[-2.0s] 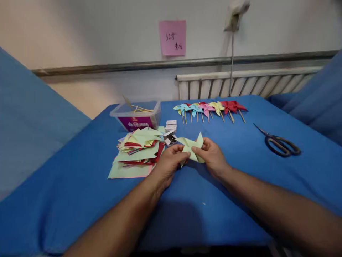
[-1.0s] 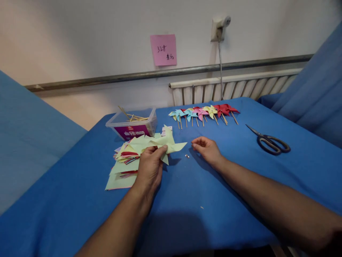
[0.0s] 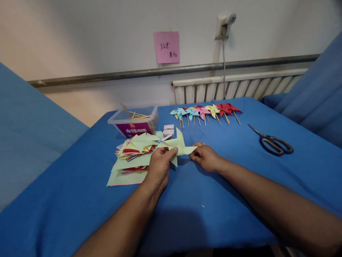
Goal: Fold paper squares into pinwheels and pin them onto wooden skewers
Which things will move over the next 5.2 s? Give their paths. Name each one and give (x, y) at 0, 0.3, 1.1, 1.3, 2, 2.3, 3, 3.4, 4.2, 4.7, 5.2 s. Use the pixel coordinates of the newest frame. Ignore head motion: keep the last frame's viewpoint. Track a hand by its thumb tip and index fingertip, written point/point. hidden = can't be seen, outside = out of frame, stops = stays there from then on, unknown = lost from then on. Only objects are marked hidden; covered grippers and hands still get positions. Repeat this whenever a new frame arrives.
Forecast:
light green paper pinwheel: (178, 147) (180, 147) (180, 147) (180, 148) (180, 148) (179, 148) (180, 148) (181, 148) (180, 148) (188, 150) (188, 151)
left hand: (179, 148)/(178, 146) (180, 148)/(178, 147) (181, 148)/(179, 147) (181, 149)/(179, 147) (180, 149)/(178, 149) (179, 150)/(176, 151) (181, 149)/(178, 149) (182, 149)/(179, 148) (180, 149)/(177, 150) (189, 154)/(188, 154) (189, 154)/(185, 159)
right hand: (193, 158)/(192, 160) (196, 156)/(195, 157) (198, 156)/(196, 159) (200, 155)/(198, 158) (201, 155)/(201, 156) (201, 154)/(201, 156) (202, 153)/(202, 155) (201, 153)/(202, 155) (202, 147)/(200, 148) (192, 155)/(189, 157) (193, 154)/(191, 156)

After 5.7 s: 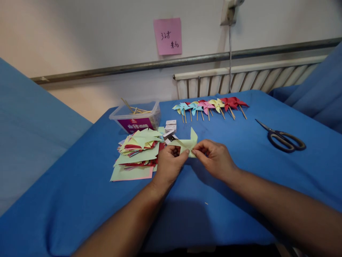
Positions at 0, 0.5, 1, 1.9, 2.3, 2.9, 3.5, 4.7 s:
right hand: (195, 151)/(194, 152) (196, 152)/(195, 154) (195, 152)/(195, 154) (195, 152)/(195, 154) (195, 152)/(195, 154) (195, 152)/(195, 154) (190, 152)/(192, 140) (191, 152)/(190, 147)

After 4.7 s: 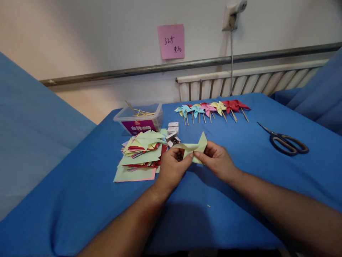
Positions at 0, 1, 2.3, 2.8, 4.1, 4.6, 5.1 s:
light green paper pinwheel: (194, 150) (197, 144) (186, 144) (186, 145) (191, 158) (192, 158) (190, 149)
left hand: (195, 154)/(191, 151) (195, 153)/(193, 149) (186, 145)/(186, 145) (189, 147)/(187, 147) (195, 158)/(193, 160) (196, 159)/(194, 160) (191, 151)/(190, 149)
right hand: (194, 153)/(193, 148) (200, 146)/(199, 146) (193, 158)/(185, 150) (194, 156)/(187, 148) (144, 124)/(143, 121) (140, 120)/(143, 118) (182, 112)/(178, 114)

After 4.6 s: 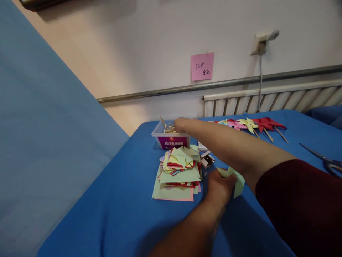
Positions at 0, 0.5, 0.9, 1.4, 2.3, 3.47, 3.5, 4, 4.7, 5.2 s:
light green paper pinwheel: (234, 176) (232, 166) (231, 161) (231, 162) (232, 162) (231, 163) (231, 163) (231, 161) (232, 164) (233, 164)
wooden skewer: hidden (248, 148) (245, 186) (245, 187) (245, 186) (245, 188) (245, 187) (246, 185) (246, 178) (252, 184)
left hand: (239, 178)/(237, 178) (234, 168)/(231, 166) (234, 164)/(229, 163) (234, 165)/(228, 167) (234, 167)/(227, 167) (232, 169)/(226, 168) (232, 169)/(226, 169) (233, 166)/(226, 167) (237, 167)/(231, 166) (238, 165)/(232, 165)
right hand: (173, 132)/(176, 131) (239, 131)/(227, 131) (234, 170)/(235, 176) (235, 172)/(237, 177) (236, 173)/(239, 176) (235, 174)/(238, 177) (235, 174)/(238, 177) (238, 172)/(238, 172) (240, 172)/(233, 163) (241, 170)/(233, 163)

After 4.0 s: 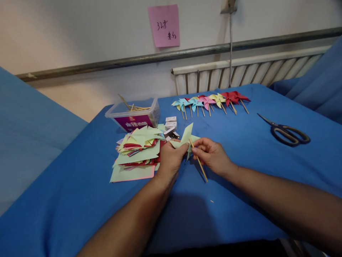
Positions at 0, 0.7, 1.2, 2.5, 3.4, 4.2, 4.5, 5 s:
light green paper pinwheel: (189, 140) (189, 142) (189, 142) (189, 142) (189, 142) (197, 126) (194, 127) (190, 127)
wooden skewer: (199, 160) (199, 154) (204, 158) (204, 159) (204, 158) (208, 142) (205, 142) (201, 142)
left hand: (190, 144)/(184, 146) (192, 144)/(189, 144) (192, 143)/(189, 143) (191, 143)/(189, 142) (192, 143)/(189, 143) (201, 126)/(193, 128) (196, 128)/(188, 129) (193, 126)/(186, 129)
right hand: (191, 149)/(194, 149) (194, 149)/(190, 142) (194, 147)/(190, 142) (195, 148)/(190, 142) (194, 148)/(190, 142) (200, 130)/(198, 126) (198, 129)/(195, 126) (194, 129)/(191, 127)

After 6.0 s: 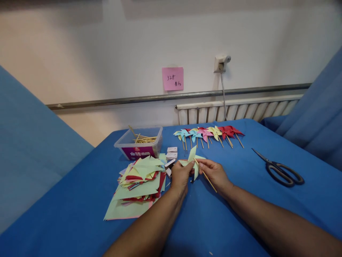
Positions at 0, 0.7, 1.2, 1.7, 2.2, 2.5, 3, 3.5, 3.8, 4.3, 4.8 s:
right hand: (198, 164)/(194, 160) (199, 165)/(196, 161) (198, 166)/(196, 161) (198, 166)/(196, 162) (198, 165)/(196, 162) (198, 166)/(196, 162) (198, 166)/(201, 168) stops

